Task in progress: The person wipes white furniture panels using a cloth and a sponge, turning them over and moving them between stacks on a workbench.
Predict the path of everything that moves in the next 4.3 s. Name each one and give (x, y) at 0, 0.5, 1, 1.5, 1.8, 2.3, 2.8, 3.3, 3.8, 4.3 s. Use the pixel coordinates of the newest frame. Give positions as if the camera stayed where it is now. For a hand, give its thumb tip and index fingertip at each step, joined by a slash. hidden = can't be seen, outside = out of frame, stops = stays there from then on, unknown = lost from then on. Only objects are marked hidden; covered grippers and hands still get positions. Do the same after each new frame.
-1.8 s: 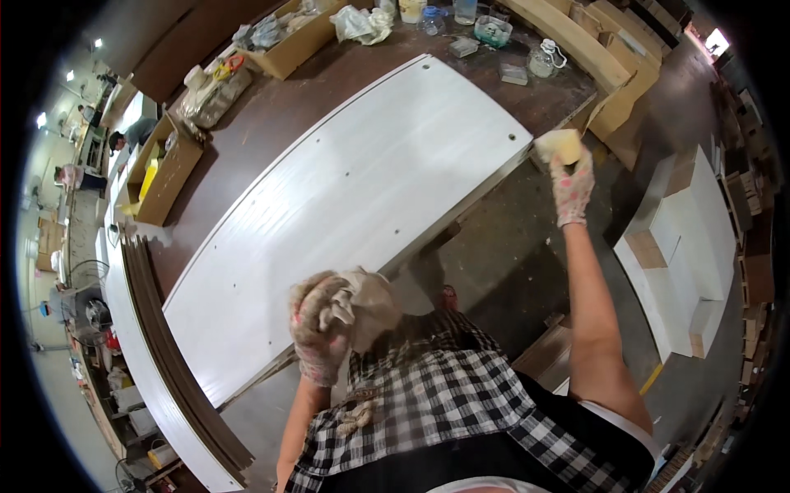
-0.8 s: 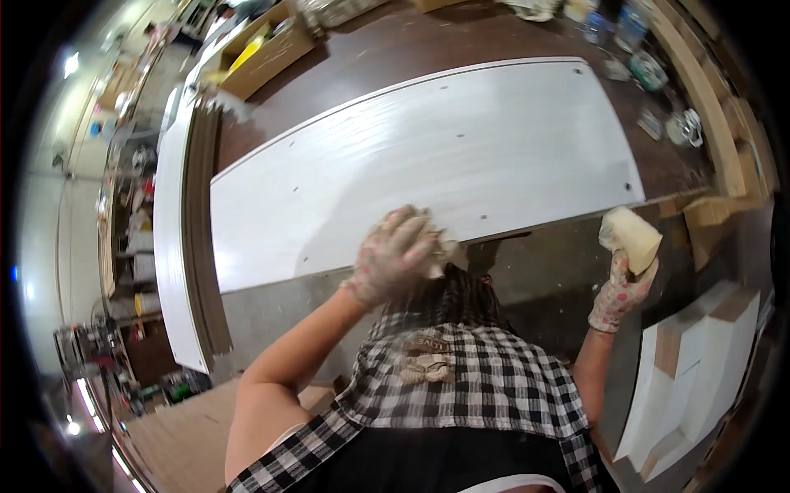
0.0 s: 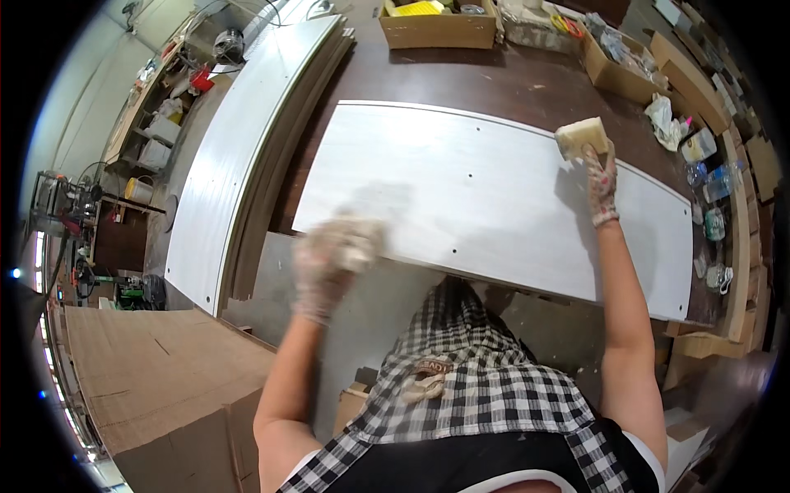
white wood-grain panel: (494, 203) (491, 223) (511, 220) (519, 109) (506, 218) (508, 235) (507, 249) stops
crumpled beige cloth: (358, 243) (464, 278) (493, 290) (514, 20) (519, 123) (561, 152) (460, 154) (351, 143) (398, 193) (393, 193)
yellow sponge: (581, 138) (570, 156) hidden (734, 338) (687, 316) (661, 265) (643, 225) (552, 155) (410, 103) (380, 112)
left hand: (357, 251)/(352, 233) (487, 305)/(510, 276) (504, 269)/(515, 249) (525, 35)/(504, 21) (516, 120)/(513, 119) (560, 159)/(553, 151) (468, 147)/(458, 140) (364, 136)/(355, 135) (405, 197)/(403, 181) (405, 196)/(401, 181)
right hand: (585, 148)/(589, 139) (575, 157)/(581, 148) (747, 292)/(755, 267) (713, 349)/(723, 338) (679, 328)/(693, 321) (661, 273)/(663, 264) (643, 234)/(645, 223) (558, 159)/(562, 151) (406, 117)/(419, 94) (386, 123)/(401, 102)

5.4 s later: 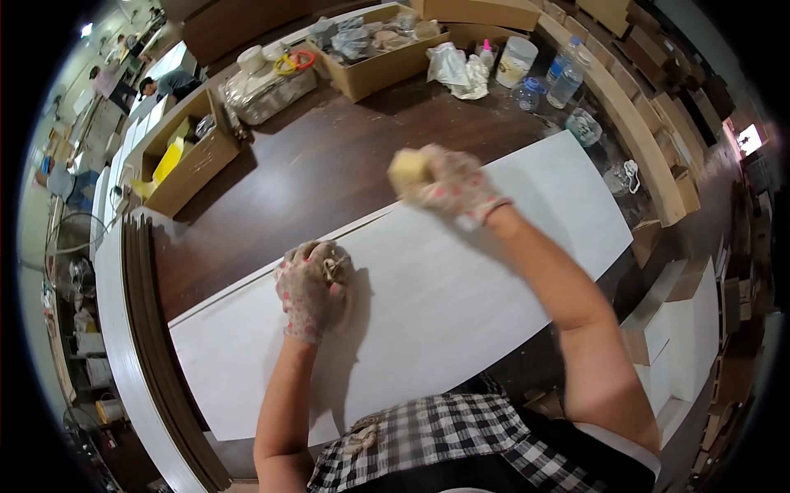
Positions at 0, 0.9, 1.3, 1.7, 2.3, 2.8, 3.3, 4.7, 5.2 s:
white wood-grain panel: (413, 302) (413, 302) (413, 302) (413, 302) (413, 302) (400, 267) (406, 247) (384, 262) (378, 270)
crumpled beige cloth: (333, 267) (363, 227) (535, 152) (491, 174) (241, 295) (270, 283) (255, 298) (277, 281) (283, 276)
yellow sponge: (410, 173) (591, 117) (595, 146) (597, 147) (629, 202) (502, 361) (595, 283) (396, 427) (294, 464)
left hand: (338, 266)/(330, 249) (372, 209)/(367, 197) (545, 143)/(535, 140) (499, 148)/(489, 147) (230, 269)/(226, 262) (265, 265)/(263, 257) (247, 270)/(241, 262) (269, 261)/(259, 253) (276, 266)/(272, 249)
right hand: (413, 183)/(430, 164) (597, 121)/(605, 121) (601, 147)/(602, 149) (602, 146)/(603, 146) (629, 214)/(627, 203) (495, 375)/(517, 351) (588, 293)/(607, 280) (383, 438)/(401, 423) (302, 473)/(292, 455)

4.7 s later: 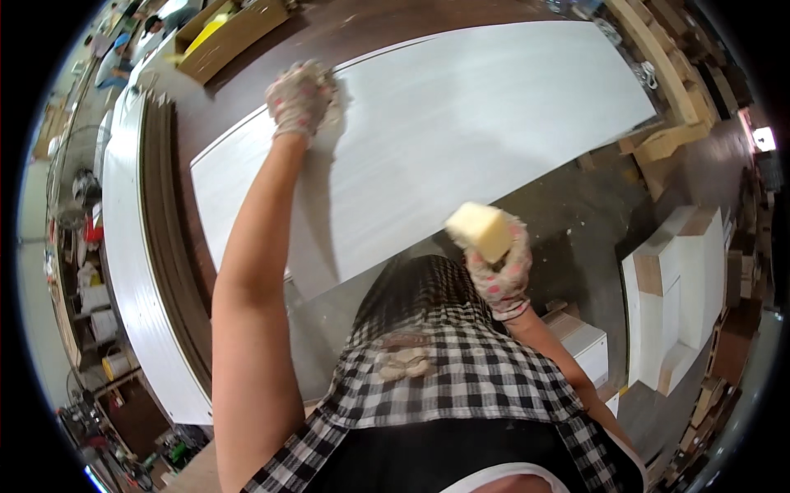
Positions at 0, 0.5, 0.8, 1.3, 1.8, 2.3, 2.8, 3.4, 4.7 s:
white wood-grain panel: (413, 142) (410, 149) (422, 146) (418, 133) (427, 121) (419, 119) (378, 128) stops
crumpled beige cloth: (328, 105) (339, 95) (348, 94) (329, 110) (293, 125) (276, 132) (584, 121) (485, 150) (292, 326)
yellow sponge: (479, 229) (334, 323) (333, 320) (510, 216) (649, 125) (648, 101) (649, 157) (597, 102) (546, 83)
left hand: (325, 81)/(313, 76) (335, 82)/(330, 69) (343, 79)/(340, 65) (324, 85)/(320, 75) (288, 99)/(278, 92) (269, 112)/(262, 104) (597, 128)/(590, 106) (517, 165)/(510, 134) (273, 321)/(247, 305)
right hand: (460, 253)/(487, 218) (343, 338)/(334, 305) (353, 340)/(341, 314) (506, 229)/(533, 204) (645, 128)/(658, 130) (652, 100)/(649, 102) (657, 161)/(653, 161) (607, 116)/(605, 107) (555, 90)/(550, 82)

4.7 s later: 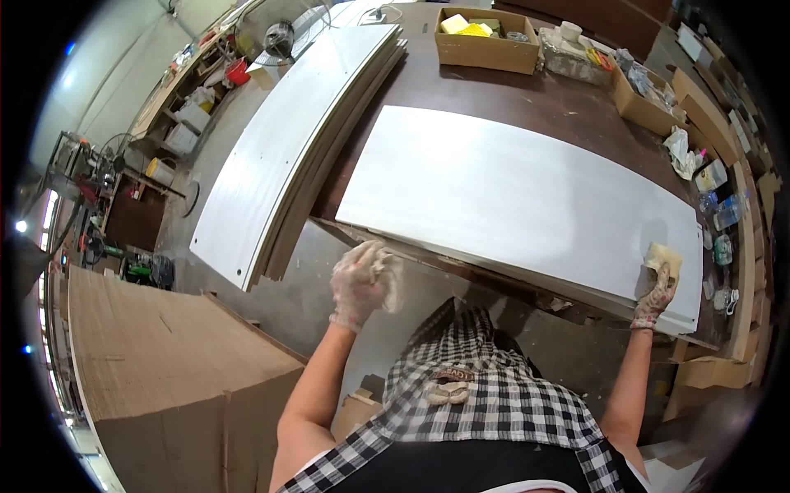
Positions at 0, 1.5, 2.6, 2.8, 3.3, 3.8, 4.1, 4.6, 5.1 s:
white wood-grain panel: (525, 203) (543, 211) (622, 267) (640, 279) (622, 248) (628, 256) (623, 268) (602, 272) (583, 249)
crumpled beige cloth: (386, 279) (384, 236) (545, 430) (537, 366) (555, 270) (579, 267) (579, 256) (551, 327) (564, 330)
yellow sponge: (663, 259) (580, 330) (645, 363) (604, 386) (624, 368) (638, 398) (650, 401) (644, 399) (672, 360)
left hand: (375, 262)/(370, 234) (387, 216)/(387, 190) (546, 416)/(555, 408) (551, 358)/(554, 354) (566, 273)/(579, 248) (582, 283)/(597, 264) (588, 286)/(606, 273) (570, 314)/(575, 318) (577, 326)/(580, 319)
right hand: (666, 267)/(666, 260) (595, 339)/(595, 321) (645, 374)/(657, 349) (607, 397)/(612, 376) (625, 382)/(629, 367) (644, 410)/(643, 392) (660, 412)/(653, 394) (651, 410)/(645, 398) (678, 370)/(669, 358)

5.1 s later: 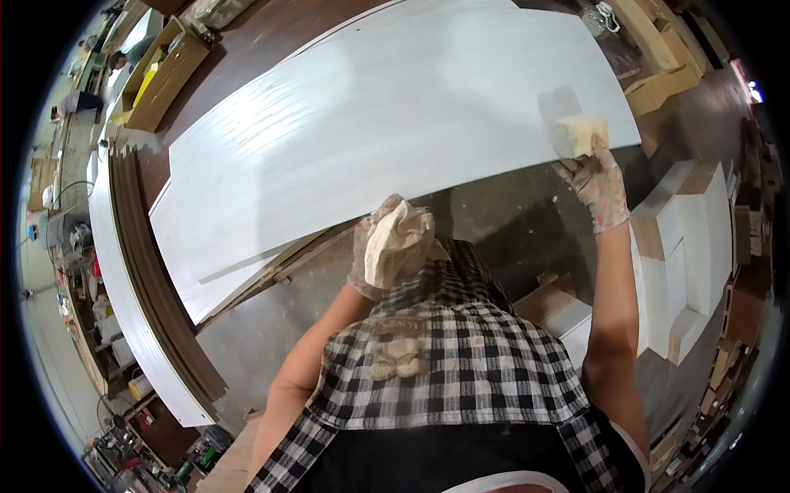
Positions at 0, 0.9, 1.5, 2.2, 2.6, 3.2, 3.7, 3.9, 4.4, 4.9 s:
white wood-grain panel: (395, 117) (389, 136) (411, 125) (375, 122) (375, 122) (329, 129) (350, 110) (350, 111) (316, 125) (316, 125)
crumpled beige cloth: (399, 240) (401, 281) (407, 273) (582, 143) (583, 145) (191, 291) (366, 257) (376, 246) (342, 308) (311, 333)
yellow sponge: (580, 136) (466, 204) (616, 139) (653, 204) (650, 178) (432, 109) (429, 135) (434, 131) (263, 265) (216, 297)
left hand: (406, 224)/(408, 210) (403, 270)/(403, 251) (412, 257)/(410, 247) (583, 151)/(596, 130) (581, 142)/(579, 124) (186, 303)/(180, 296) (338, 244)/(354, 232) (351, 236)/(365, 225) (325, 303)/(323, 283) (295, 327)/(296, 306)
right hand: (597, 141)/(576, 134) (460, 227)/(481, 187) (614, 150)/(633, 143) (651, 208)/(659, 205) (648, 188)/(656, 184) (434, 142)/(450, 89) (451, 165)/(424, 140) (462, 161)/(438, 137) (281, 287)/(250, 239) (228, 308)/(207, 286)

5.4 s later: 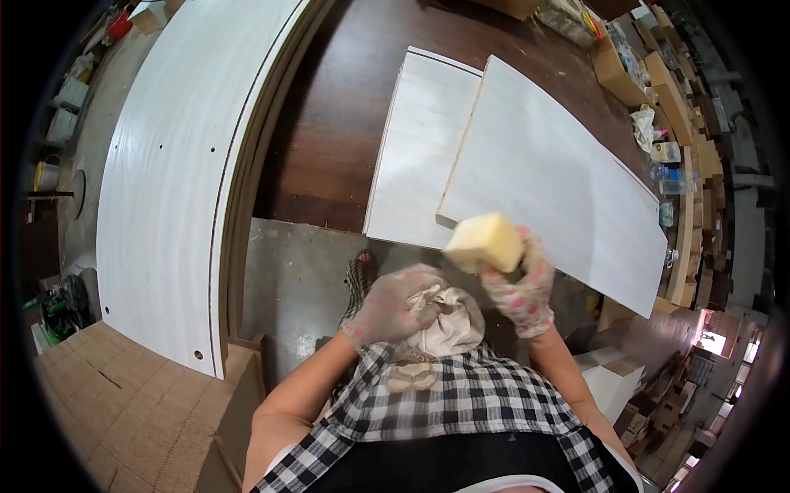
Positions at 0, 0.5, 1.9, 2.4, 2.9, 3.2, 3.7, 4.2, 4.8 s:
white wood-grain panel: (562, 185) (562, 185) (562, 185) (562, 185) (547, 203) (544, 203) (535, 214) (572, 232) (583, 134)
crumpled beige cloth: (447, 320) (487, 322) (429, 320) (472, 271) (406, 278) (327, 275) (398, 280) (424, 286) (478, 78)
yellow sponge: (484, 243) (552, 264) (478, 303) (553, 275) (552, 266) (568, 264) (566, 262) (678, 270) (618, 266)
left hand: (438, 308)/(441, 286) (465, 303)/(470, 275) (427, 305)/(428, 290) (460, 279)/(470, 251) (393, 270)/(406, 236) (317, 273)/(319, 236) (388, 251)/(397, 218) (427, 266)/(375, 176) (480, 25)/(466, 16)
right hand: (480, 260)/(503, 225) (541, 279)/(569, 251) (468, 323)/(494, 282) (539, 291)/(573, 267) (538, 276)/(572, 257) (554, 284)/(581, 262) (564, 281)/(567, 264) (659, 301)/(687, 265) (629, 274)/(629, 246)

